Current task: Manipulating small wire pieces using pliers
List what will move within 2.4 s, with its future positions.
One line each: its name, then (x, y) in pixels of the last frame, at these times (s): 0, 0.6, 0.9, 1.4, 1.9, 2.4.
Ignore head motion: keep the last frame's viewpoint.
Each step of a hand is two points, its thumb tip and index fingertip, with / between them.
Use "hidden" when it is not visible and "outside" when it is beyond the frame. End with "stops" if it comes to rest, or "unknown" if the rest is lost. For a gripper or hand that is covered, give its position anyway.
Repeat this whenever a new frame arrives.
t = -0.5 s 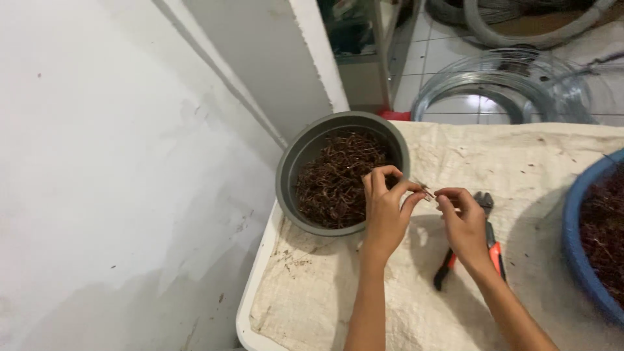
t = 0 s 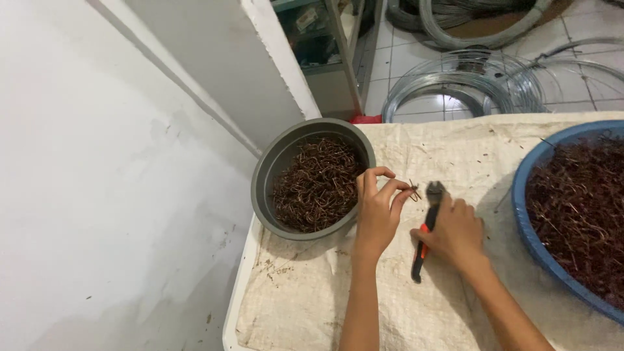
black and orange cutting pliers: (433, 226) (444, 215) (442, 220) (451, 217) (456, 216) (444, 216)
small bent copper wire piece: (414, 192) (414, 192) (413, 189) (407, 178) (410, 176) (404, 177)
left hand: (412, 192)/(405, 195) (409, 192)/(408, 191) (408, 187)/(409, 185) (400, 174)/(401, 175) (403, 172)/(404, 173) (396, 172)/(399, 176)
right hand: (413, 233)/(449, 197) (442, 243)/(448, 202) (435, 247)/(457, 218) (443, 229)/(457, 206) (447, 238)/(444, 228) (439, 238)/(442, 242)

